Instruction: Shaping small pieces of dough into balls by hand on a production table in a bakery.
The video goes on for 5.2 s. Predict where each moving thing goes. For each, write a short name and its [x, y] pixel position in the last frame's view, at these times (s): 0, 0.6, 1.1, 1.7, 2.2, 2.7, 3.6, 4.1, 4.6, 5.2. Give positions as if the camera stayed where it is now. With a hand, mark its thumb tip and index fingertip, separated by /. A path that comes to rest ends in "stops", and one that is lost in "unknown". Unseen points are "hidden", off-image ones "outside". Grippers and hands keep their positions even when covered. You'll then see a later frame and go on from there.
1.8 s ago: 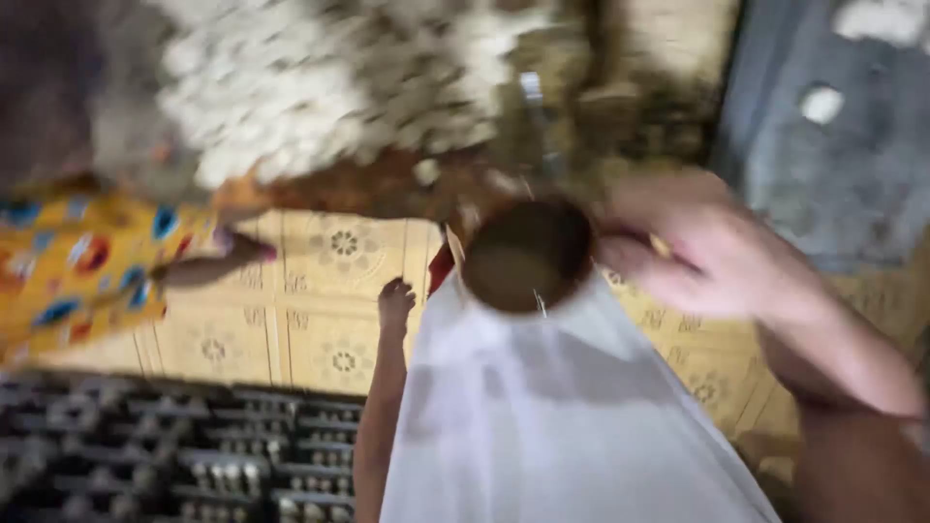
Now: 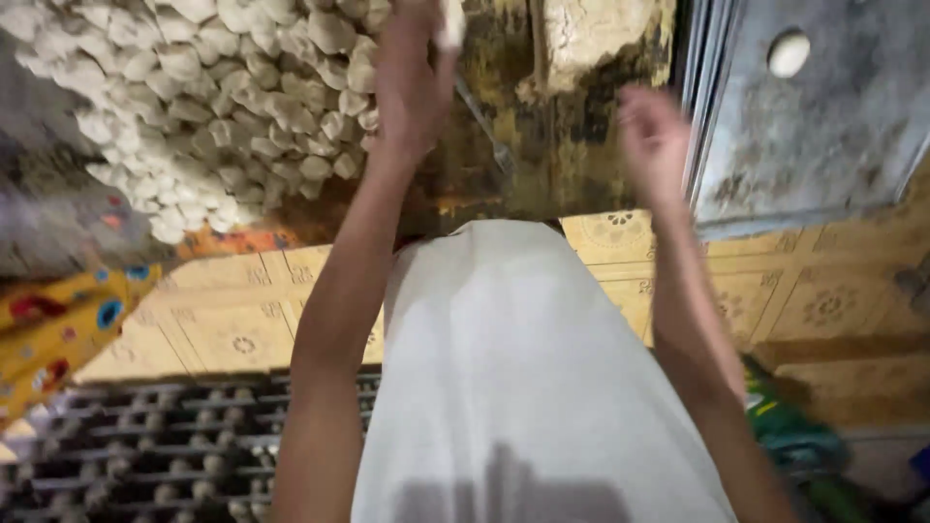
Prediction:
small white dough piece: hidden [426, 221] [488, 201] [508, 191] [512, 152] [556, 163] [561, 183] [563, 193] hidden hidden
pinch of tan filling: hidden hidden hidden [549, 154] [514, 146] hidden hidden hidden hidden hidden
right hand: [638, 101]/[626, 91] [538, 101]/[545, 103] [553, 137]/[561, 126] [551, 152]/[549, 146] [534, 192]/[523, 170] [557, 174]/[564, 155] [562, 189]/[560, 181] [566, 193]/[570, 186] [752, 117]/[755, 111] [572, 121]/[583, 98]

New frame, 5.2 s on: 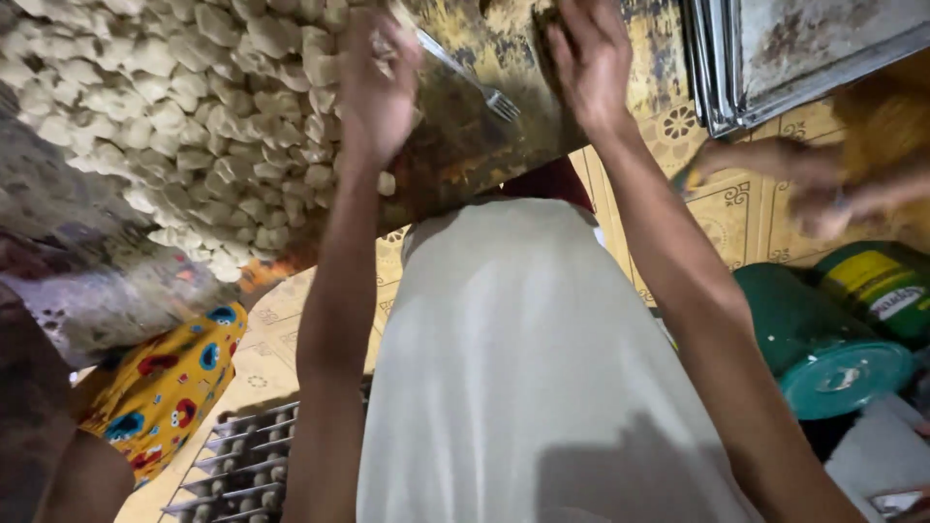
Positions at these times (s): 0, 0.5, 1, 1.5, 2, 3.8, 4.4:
small white dough piece: [395, 29] [512, 115] [543, 65] [544, 82] [563, 93] hidden hidden
small white dough piece: hidden hidden hidden hidden hidden outside [500, 109]
left hand: [405, 31]/[403, 33] [517, 112]/[514, 107] [545, 68]/[546, 48] [545, 81]/[552, 76] [555, 95]/[561, 85] [457, 37]/[437, 16] [505, 124]/[499, 108]
right hand: [557, 20]/outside [539, 35]/[549, 39] [562, 63]/[564, 18] [551, 116]/[539, 87] [572, 89]/[565, 80] [572, 36]/[566, 21] [516, 20]/[533, 28]

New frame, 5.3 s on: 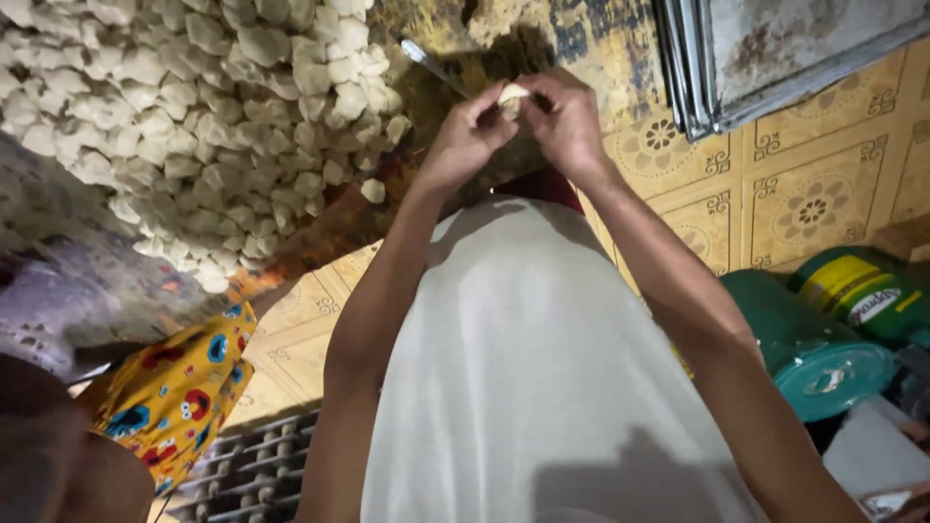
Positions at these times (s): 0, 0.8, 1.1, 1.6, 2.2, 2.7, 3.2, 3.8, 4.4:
small white dough piece: [511, 96] [547, 99] [549, 101] [553, 103] hidden hidden hidden hidden hidden
small white dough piece: hidden hidden hidden hidden hidden hidden [453, 126] [500, 55] [511, 92]
left hand: [519, 112]/[507, 81] [543, 100]/[549, 103] [547, 153]/[560, 87] [523, 104]/[531, 72] [430, 42]/[430, 20] [322, 10]/outside [465, 133]/[456, 117] [505, 65]/[500, 49] [511, 103]/[515, 91]
right hand: [519, 97]/[512, 81] [547, 97]/[541, 90] [554, 94]/[547, 86] [557, 101]/[564, 83] outside [550, 68]/[542, 61] [512, 15]/[511, 11] [528, 91]/[506, 58] [515, 98]/[510, 85]

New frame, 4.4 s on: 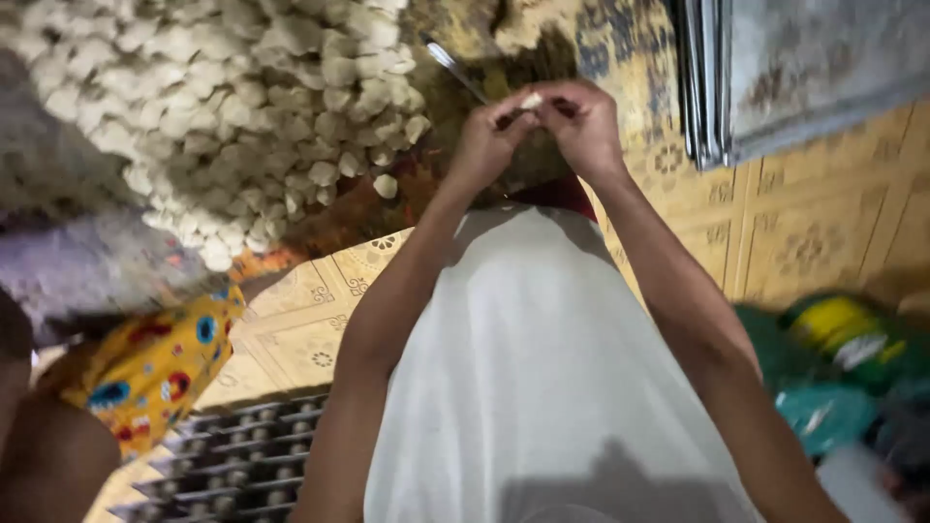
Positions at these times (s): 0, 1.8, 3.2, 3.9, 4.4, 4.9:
small white dough piece: hidden hidden [509, 124] [535, 100] [550, 106] [563, 103]
left hand: [529, 112]/[534, 101] [542, 90]/[548, 70] [512, 122]/[513, 122] [541, 115]/[542, 92] [546, 113]/[557, 103] [563, 151]/[575, 103]
right hand: [534, 109]/[530, 95] outside [541, 67]/[542, 73] [543, 108]/[541, 87] [562, 113]/[552, 89] [572, 111]/[563, 99]

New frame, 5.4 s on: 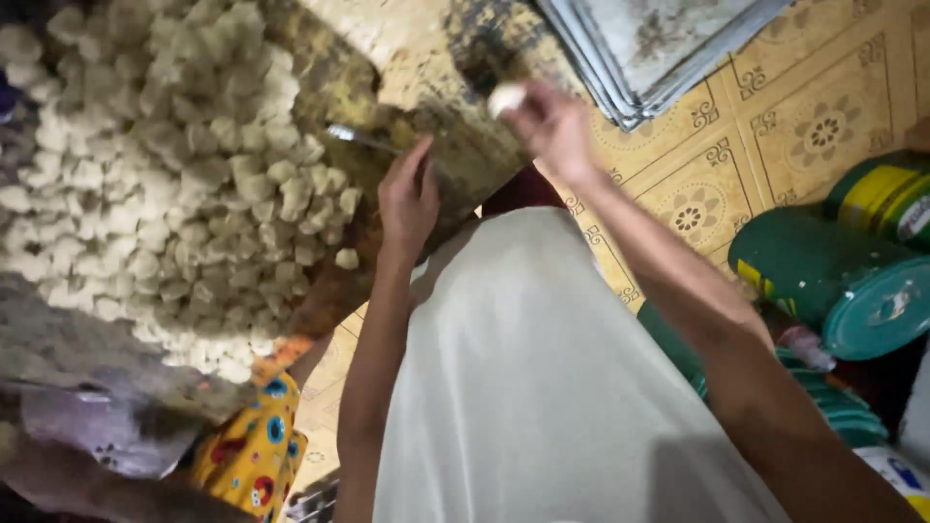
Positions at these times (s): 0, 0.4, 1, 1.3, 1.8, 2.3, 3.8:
small white dough piece: hidden hidden [351, 131] [407, 215] [403, 135] [420, 141] [435, 172]
left hand: [429, 165]/[429, 140] [414, 151]/[413, 135] [358, 134]/[340, 136] [420, 217]/[415, 208] [405, 145]/[407, 129] [446, 149]/[441, 131] [426, 165]/[411, 135]
right hand: [506, 112]/[509, 88] outside [455, 121]/[447, 125] [382, 118]/[385, 112] [426, 131]/[415, 115] [422, 146]/[421, 131] [444, 162]/[434, 148]

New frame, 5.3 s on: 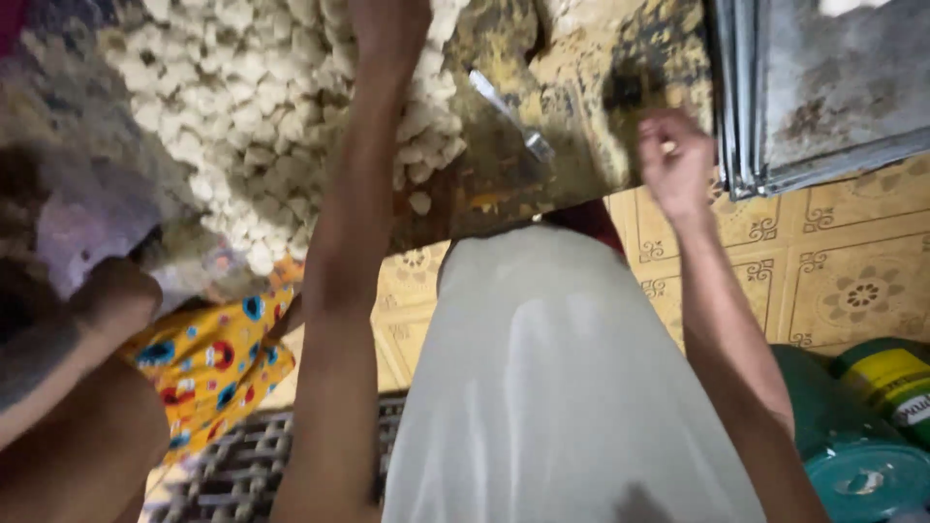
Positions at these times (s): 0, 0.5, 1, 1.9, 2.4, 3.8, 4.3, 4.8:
small white dough piece: hidden hidden [523, 170] [530, 163] [554, 144] hidden hidden hidden
right hand: [640, 119]/[633, 120] [555, 79]/[562, 73] [537, 113]/[549, 112] [534, 164]/[536, 144] [560, 147]/[557, 140] unknown

